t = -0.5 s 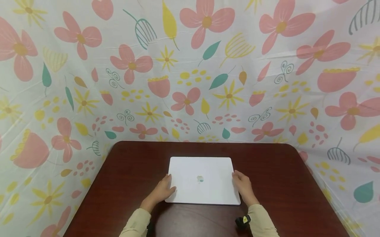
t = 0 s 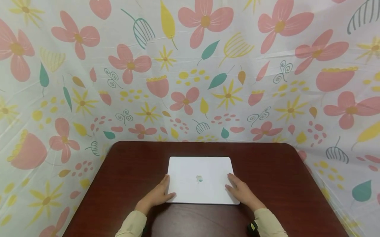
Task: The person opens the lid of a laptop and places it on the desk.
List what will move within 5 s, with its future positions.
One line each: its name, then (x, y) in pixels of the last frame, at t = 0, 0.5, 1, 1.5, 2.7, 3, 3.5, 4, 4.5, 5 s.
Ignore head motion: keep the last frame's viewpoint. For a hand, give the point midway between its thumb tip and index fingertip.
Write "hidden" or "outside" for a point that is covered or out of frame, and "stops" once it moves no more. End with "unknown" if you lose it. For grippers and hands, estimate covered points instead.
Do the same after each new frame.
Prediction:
right hand: (233, 180) (232, 194) (239, 197) (240, 198) (245, 194) (246, 190) (248, 183) (247, 175) (245, 160) (243, 146)

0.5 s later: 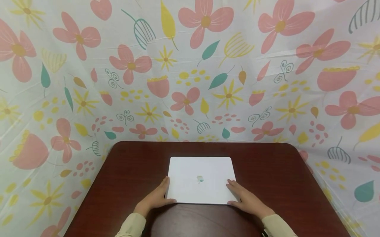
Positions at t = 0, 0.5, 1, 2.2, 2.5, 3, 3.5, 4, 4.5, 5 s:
silver laptop: (201, 180) (201, 180) (200, 179) (201, 179) (200, 179) (201, 179) (201, 179) (201, 179) (202, 174) (202, 170)
right hand: (233, 194) (240, 197) (241, 198) (246, 194) (247, 191) (249, 183) (248, 175) (246, 160) (244, 146) (242, 135)

